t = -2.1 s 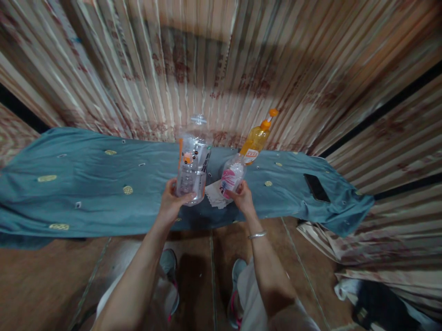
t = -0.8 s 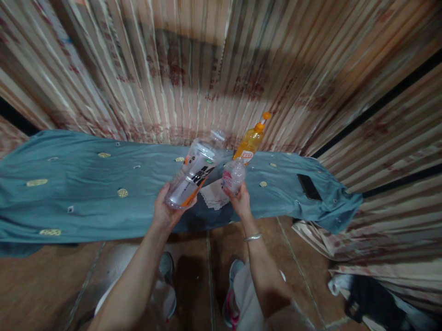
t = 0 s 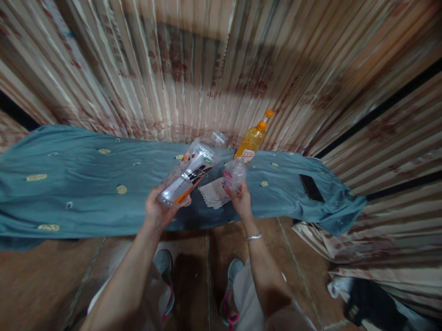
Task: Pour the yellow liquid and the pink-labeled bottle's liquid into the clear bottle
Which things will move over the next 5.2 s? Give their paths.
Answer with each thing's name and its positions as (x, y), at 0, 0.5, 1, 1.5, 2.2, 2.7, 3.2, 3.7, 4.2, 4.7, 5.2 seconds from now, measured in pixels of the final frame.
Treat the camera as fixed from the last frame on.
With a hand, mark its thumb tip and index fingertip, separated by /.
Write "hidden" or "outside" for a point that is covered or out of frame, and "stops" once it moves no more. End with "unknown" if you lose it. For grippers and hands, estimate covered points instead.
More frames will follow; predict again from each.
large clear bottle with orange and silver label: (190, 172) (187, 173) (183, 174) (181, 175) (183, 174) (179, 175) (176, 174) (174, 175) (172, 173) stops
small pink-labeled bottle: (235, 176) (235, 173) (229, 172) (227, 173) (227, 173) (226, 173) stops
left hand: (167, 183)/(176, 179) (159, 184)/(168, 178) (149, 180)/(160, 177) (148, 180)/(160, 177) (154, 181)/(158, 177) (153, 182)/(158, 176) (150, 181)/(155, 175) (147, 180)/(153, 173) (144, 180)/(150, 170) stops

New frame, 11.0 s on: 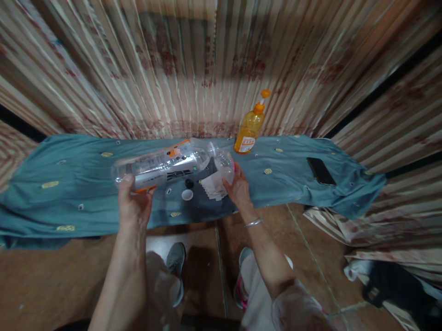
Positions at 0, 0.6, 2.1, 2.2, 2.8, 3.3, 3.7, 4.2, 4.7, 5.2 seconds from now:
left hand: (134, 175)/(137, 168) (137, 173)/(140, 169) (144, 180)/(136, 175) stops

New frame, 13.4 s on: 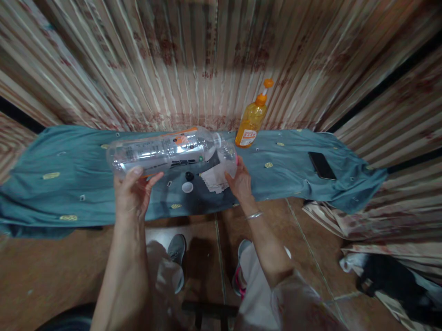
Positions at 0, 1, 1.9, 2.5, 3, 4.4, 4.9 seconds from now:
left hand: (146, 169)/(135, 165) (147, 170)/(136, 159) (147, 169)/(135, 162) (147, 169)/(132, 156) stops

